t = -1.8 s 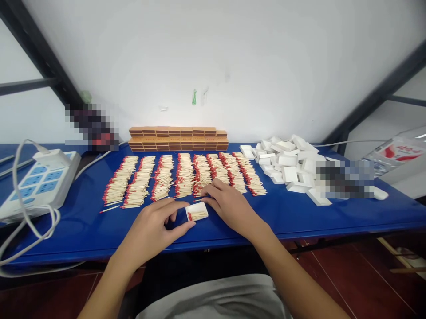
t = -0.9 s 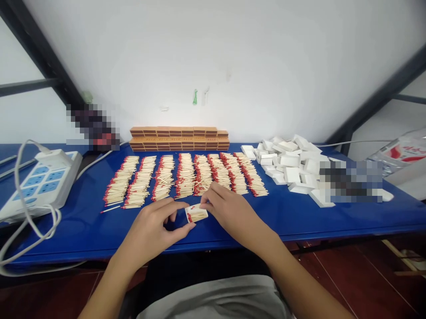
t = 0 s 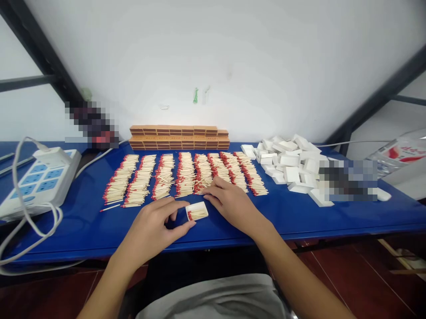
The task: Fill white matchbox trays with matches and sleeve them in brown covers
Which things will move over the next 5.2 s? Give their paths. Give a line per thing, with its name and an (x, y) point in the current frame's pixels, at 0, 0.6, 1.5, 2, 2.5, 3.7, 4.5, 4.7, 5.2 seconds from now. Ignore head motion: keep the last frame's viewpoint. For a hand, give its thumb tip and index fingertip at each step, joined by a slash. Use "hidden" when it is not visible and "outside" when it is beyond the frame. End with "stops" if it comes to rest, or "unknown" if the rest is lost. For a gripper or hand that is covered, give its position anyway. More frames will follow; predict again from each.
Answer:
right hand: (207, 195)/(202, 195) (206, 196)/(209, 196) (210, 195)/(211, 195) (212, 198)/(215, 200) (210, 191)/(216, 194) (210, 199)/(211, 201) stops

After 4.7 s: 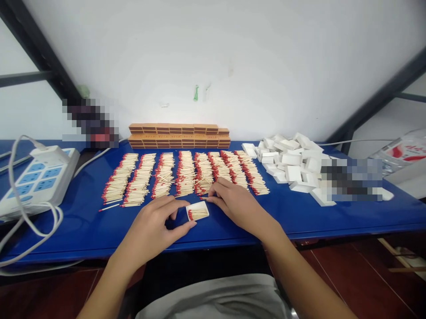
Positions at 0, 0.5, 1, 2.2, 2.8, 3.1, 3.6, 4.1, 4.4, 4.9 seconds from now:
red-tipped match: hidden hidden hidden (206, 194) (207, 200) (208, 197) (198, 208) hidden hidden hidden
right hand: (210, 196)/(211, 198) (210, 196)/(211, 198) (209, 197)/(212, 199) (212, 191)/(213, 195) (215, 198)/(216, 200) (215, 195)/(216, 198) (204, 208)/(204, 210) (213, 195)/(212, 197) (212, 194)/(213, 198) (212, 193)/(210, 196)

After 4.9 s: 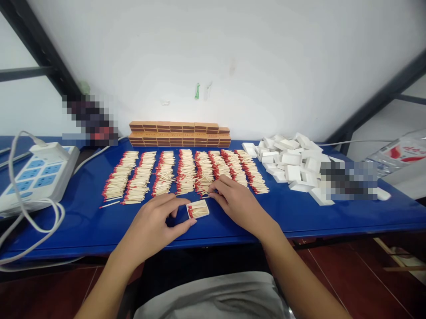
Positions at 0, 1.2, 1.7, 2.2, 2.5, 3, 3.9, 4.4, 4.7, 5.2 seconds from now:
red-tipped match: (206, 197) (205, 194) (204, 197) (197, 207) hidden hidden hidden hidden hidden hidden
red-tipped match: hidden hidden hidden hidden (206, 194) (207, 194) (199, 205) hidden hidden hidden
red-tipped match: hidden hidden hidden hidden hidden hidden hidden (205, 195) (205, 194) (203, 205)
right hand: (212, 192)/(210, 194) (211, 192)/(212, 194) (210, 196)/(211, 198) (202, 209)/(202, 212) (213, 197)/(212, 198) (212, 194)/(214, 195) (207, 202)/(208, 204) (210, 194)/(212, 197) (209, 193)/(211, 196) (211, 203)/(213, 205)

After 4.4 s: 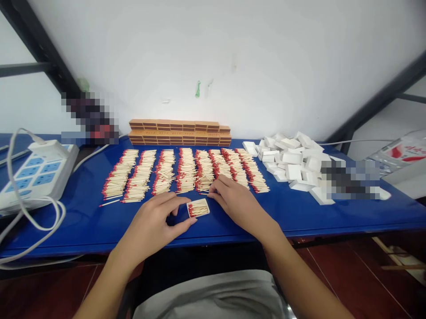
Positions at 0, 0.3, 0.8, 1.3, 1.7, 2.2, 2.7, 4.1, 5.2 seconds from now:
red-tipped match: (205, 193) (205, 193) (204, 203) (199, 207) hidden hidden hidden hidden hidden
right hand: (211, 193)/(212, 196) (209, 192)/(211, 195) (211, 201)/(214, 204) (207, 207)/(210, 210) (211, 191)/(209, 192) (211, 189)/(206, 190) (209, 195)/(211, 198) (212, 196)/(213, 199) (197, 213)/(188, 216)

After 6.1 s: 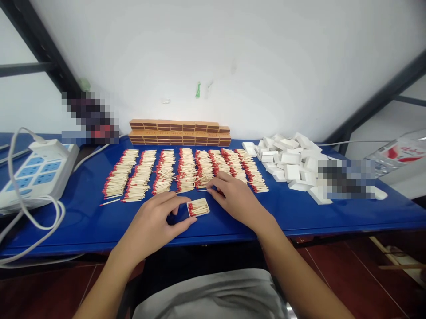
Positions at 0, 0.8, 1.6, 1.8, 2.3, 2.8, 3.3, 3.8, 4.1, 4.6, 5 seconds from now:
red-tipped match: (203, 190) (203, 191) (197, 203) (198, 204) hidden hidden hidden hidden hidden hidden hidden
red-tipped match: hidden hidden (201, 192) (201, 192) (201, 192) (200, 192) (200, 194) (200, 199) (197, 203) stops
right hand: (210, 189)/(208, 189) (210, 190)/(211, 193) (205, 201)/(206, 203) (205, 199)/(205, 202) (211, 189)/(212, 192) (208, 189)/(209, 192) (207, 192)/(206, 191) (206, 196)/(207, 199) (204, 201)/(204, 204) stops

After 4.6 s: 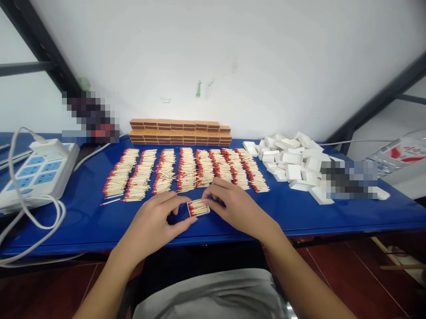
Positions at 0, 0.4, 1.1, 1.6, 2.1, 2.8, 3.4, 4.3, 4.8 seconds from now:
red-tipped match: hidden hidden hidden hidden (204, 192) (206, 194) (199, 203) hidden hidden
right hand: (206, 199)/(205, 203) (206, 199)/(204, 203) (206, 201)/(202, 202) (210, 189)/(206, 187) (210, 190)/(211, 194) (212, 193)/(212, 194) (207, 198)/(209, 201) (213, 188)/(211, 192) (213, 188)/(212, 189)

